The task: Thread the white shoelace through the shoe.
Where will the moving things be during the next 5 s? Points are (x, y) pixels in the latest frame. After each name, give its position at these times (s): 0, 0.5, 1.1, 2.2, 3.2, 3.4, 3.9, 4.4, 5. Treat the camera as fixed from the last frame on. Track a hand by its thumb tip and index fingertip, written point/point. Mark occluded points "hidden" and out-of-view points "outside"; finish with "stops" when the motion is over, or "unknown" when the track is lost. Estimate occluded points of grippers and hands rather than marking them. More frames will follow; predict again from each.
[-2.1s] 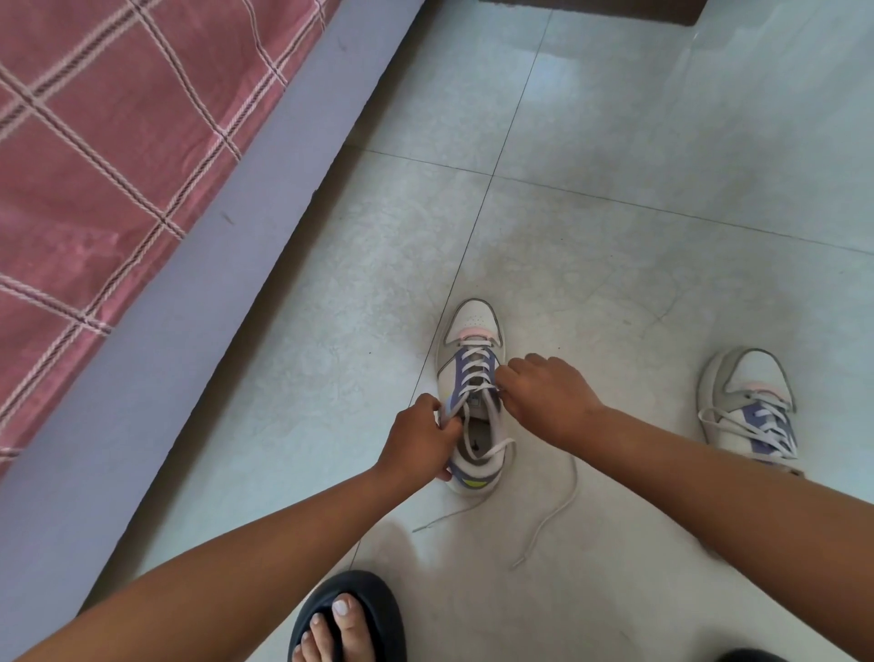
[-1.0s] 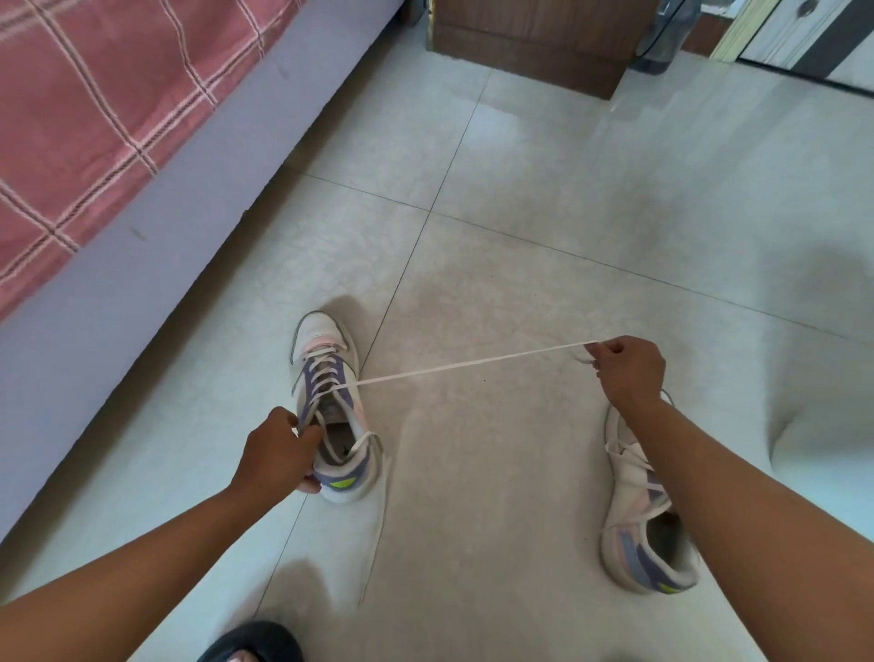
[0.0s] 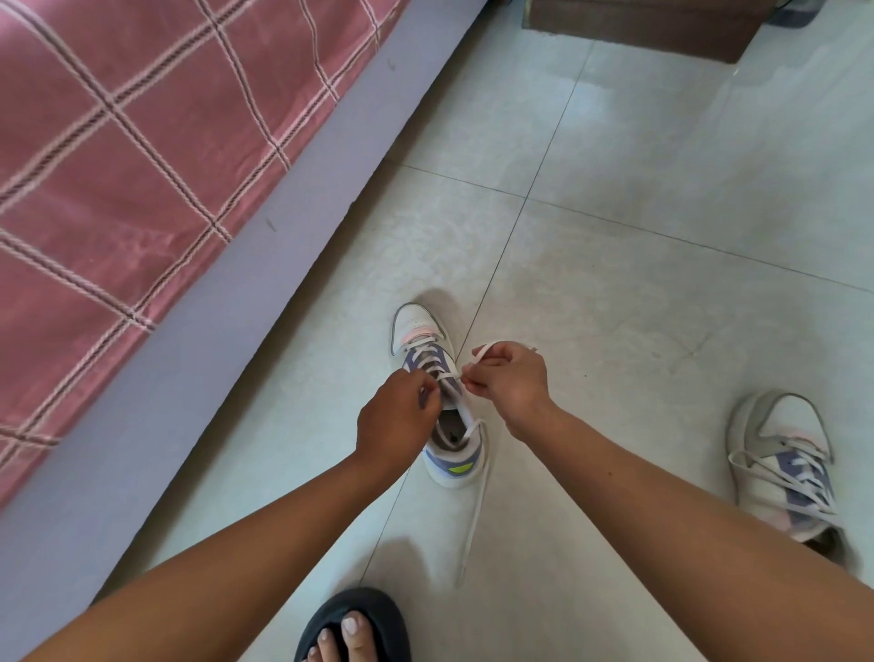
white and purple sneaker: (438, 393) (437, 392) (446, 394) (472, 381) (473, 379) (468, 380) (466, 383) (471, 387) (476, 389)
white shoelace: (453, 375) (450, 380) (454, 384) (480, 383) (478, 375) (479, 385) (471, 389) (476, 393) (476, 397)
right hand: (467, 377)/(473, 362) (458, 383)/(463, 371) (460, 408)/(476, 386) (489, 384)/(505, 376) (486, 384)/(506, 373) (486, 384)/(504, 368) (478, 367)/(476, 353) (486, 366)/(484, 380) (499, 373)/(494, 386)

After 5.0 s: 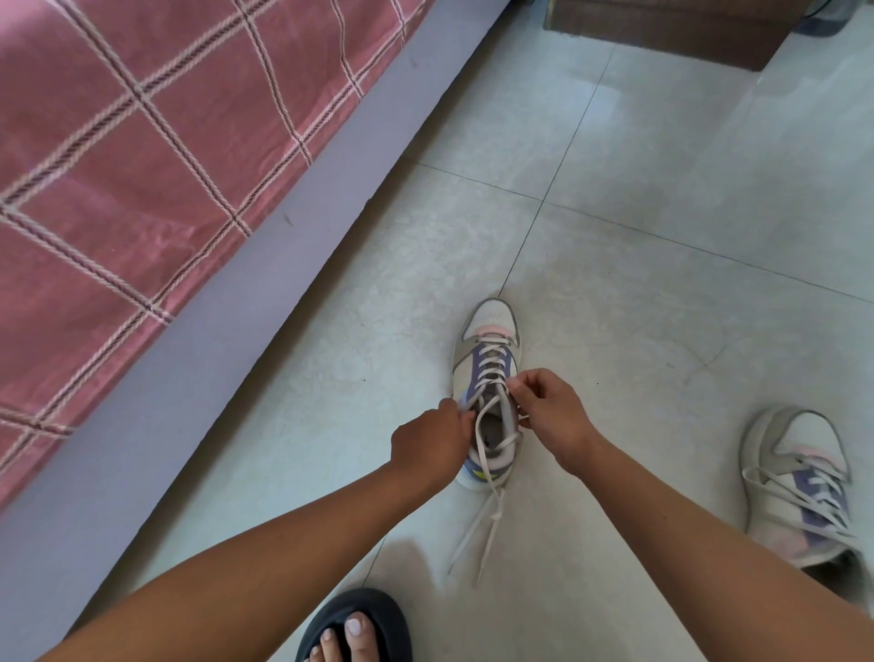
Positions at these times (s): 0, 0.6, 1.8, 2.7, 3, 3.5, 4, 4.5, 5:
white and purple sneaker: (489, 393) (487, 393) (482, 396) (484, 385) (487, 372) (472, 380) (490, 417) stops
white shoelace: (489, 401) (489, 401) (488, 403) (490, 393) (493, 380) (477, 396) (495, 423) stops
left hand: (468, 403)/(449, 416) (469, 408)/(452, 425) (471, 414)/(453, 407) (464, 409)/(455, 413) (469, 402)/(461, 402) (450, 410)/(441, 396) (473, 430)/(463, 431) (486, 369)/(486, 366) (479, 377)/(487, 370)
right hand: (513, 378)/(507, 391) (512, 381)/(508, 395) (494, 417)/(494, 433) (485, 432)/(487, 446) (487, 423)/(491, 426) (485, 447)/(488, 470) (538, 413)/(541, 413) (507, 370)/(499, 371) (505, 373)/(497, 362)

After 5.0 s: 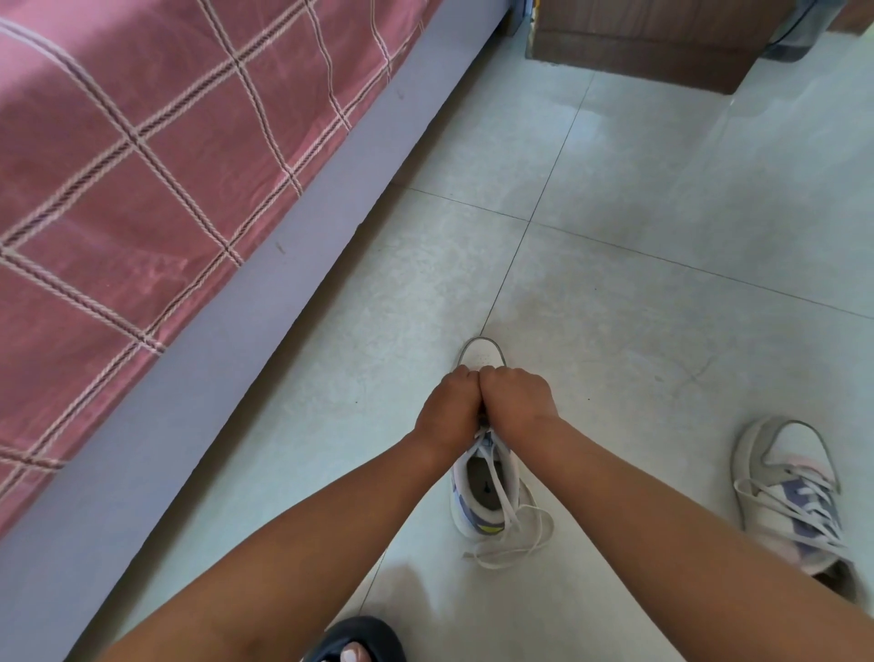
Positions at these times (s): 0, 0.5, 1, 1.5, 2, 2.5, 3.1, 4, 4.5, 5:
white and purple sneaker: (483, 437) (487, 439) (491, 449) (488, 450) (488, 451) (489, 451) (490, 452) (493, 459) (494, 463) (496, 465)
white shoelace: (488, 437) (490, 439) (496, 443) (493, 446) (495, 447) (493, 447) (497, 448) (498, 454) (498, 461) (504, 464)
left hand: (471, 397)/(479, 389) (479, 393)/(480, 392) (487, 389)/(484, 387) (492, 415)/(485, 410) (481, 411)/(479, 429) (482, 408)/(475, 406) (488, 424)/(480, 423) (489, 425)/(480, 432) (496, 452)/(484, 453) (496, 461)/(490, 467)
right hand: (496, 392)/(488, 381) (509, 431)/(504, 410) (513, 408)/(505, 389) (501, 415)/(503, 417) (507, 418)/(504, 411) (501, 413)/(503, 416) (497, 419)/(506, 425) (495, 428)/(507, 448) (498, 440)/(508, 440) (508, 448)/(518, 465)

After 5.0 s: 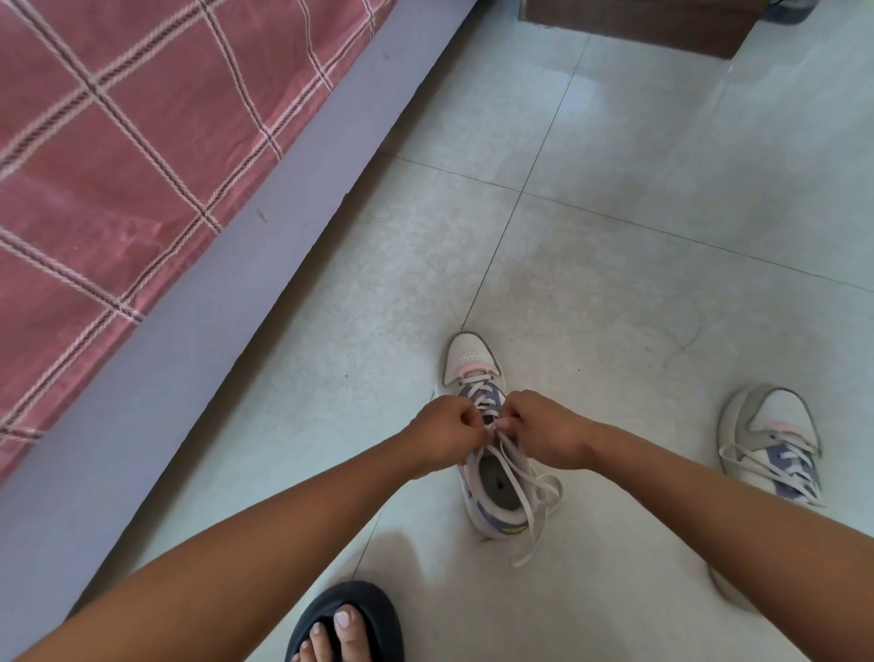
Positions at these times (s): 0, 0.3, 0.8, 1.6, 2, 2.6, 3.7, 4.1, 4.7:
white and purple sneaker: (486, 434) (482, 436) (478, 437) (483, 444) (491, 463) (478, 469) (467, 459) stops
white shoelace: (494, 433) (487, 432) (482, 432) (490, 440) (487, 404) (468, 398) (471, 403) stops
left hand: (486, 431)/(480, 436) (468, 421)/(461, 432) (476, 466)/(470, 391) (477, 475)/(504, 408) (486, 408)/(489, 422) (439, 351)/(452, 379) (453, 397)/(457, 369) (411, 467)/(428, 453) (419, 361)/(402, 391)
right hand: (498, 418)/(508, 433) (502, 417)/(509, 430) (473, 464)/(514, 450) (496, 453)/(506, 488) (534, 289)/(543, 292) (451, 436)/(474, 446) (471, 410)/(463, 425) (475, 433)/(478, 419) (485, 414)/(497, 426)

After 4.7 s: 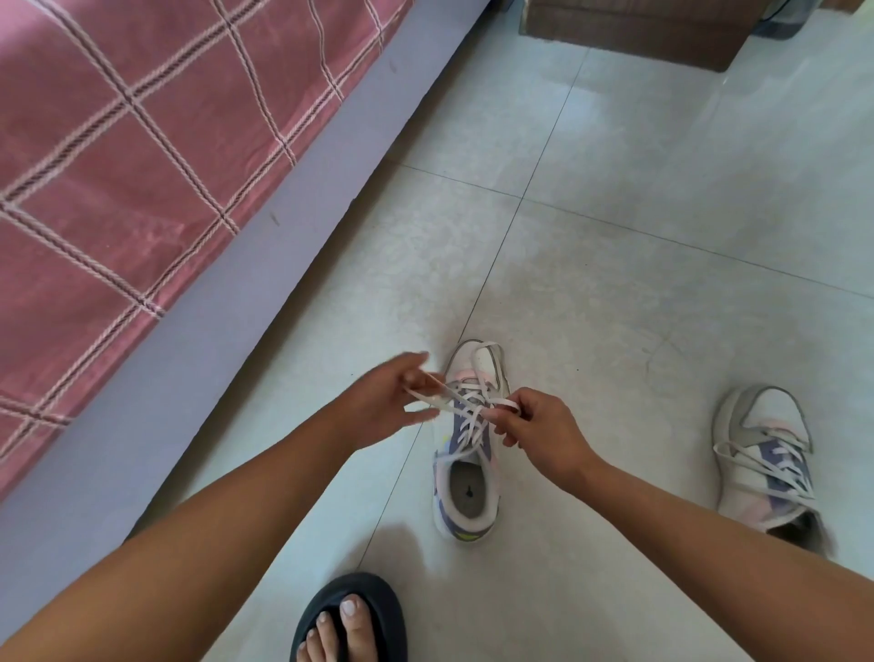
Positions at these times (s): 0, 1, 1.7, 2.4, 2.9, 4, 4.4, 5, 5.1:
left hand: (423, 358)/(408, 385) (474, 393)/(470, 403) (463, 388)/(466, 395) (439, 409)/(455, 398) (477, 399)/(477, 368) (420, 379)/(416, 382) (405, 377)/(409, 376) (403, 372)/(411, 368) (429, 355)/(438, 364)
right hand: (487, 410)/(498, 421) (485, 397)/(476, 410) (466, 407)/(476, 426) (472, 429)/(466, 419) (482, 393)/(490, 392) (524, 379)/(520, 402) (521, 377)/(517, 401) (505, 387)/(507, 410) (490, 391)/(494, 410)

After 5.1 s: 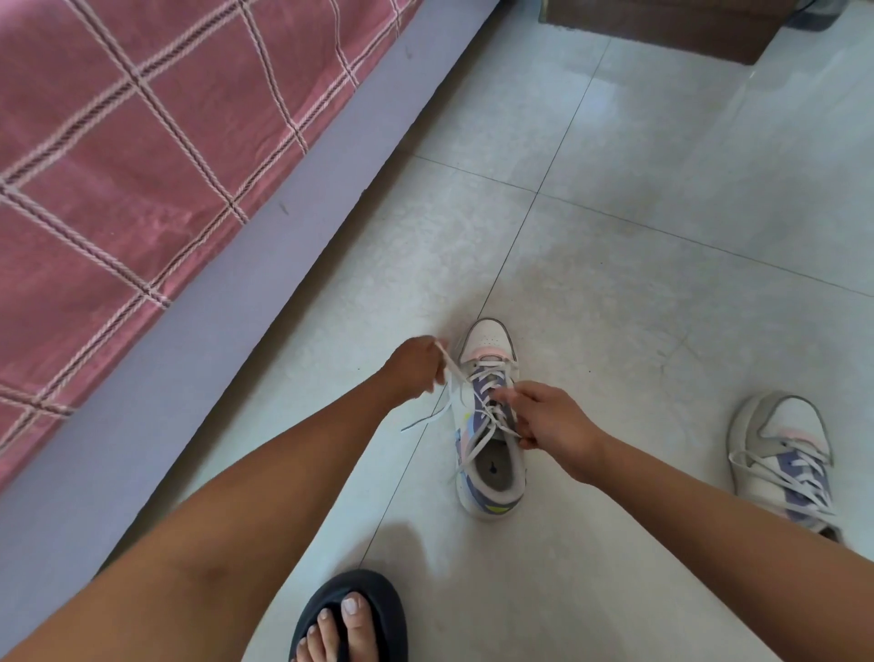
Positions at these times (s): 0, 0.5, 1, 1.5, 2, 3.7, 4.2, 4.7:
white shoelace: (483, 407) (488, 406) (488, 414) (497, 408) (489, 409) (491, 407) (494, 409) (479, 435)
left hand: (438, 352)/(447, 361) (488, 364)/(476, 388) (459, 438)/(450, 454) (501, 382)/(516, 388) (454, 370)/(448, 369) (438, 374)/(424, 385) (498, 383)/(470, 380) (478, 375)/(472, 377)
right hand: (500, 391)/(504, 411) (493, 367)/(484, 409) (498, 424)/(499, 408) (508, 394)/(510, 392) (509, 420)/(521, 430) unknown

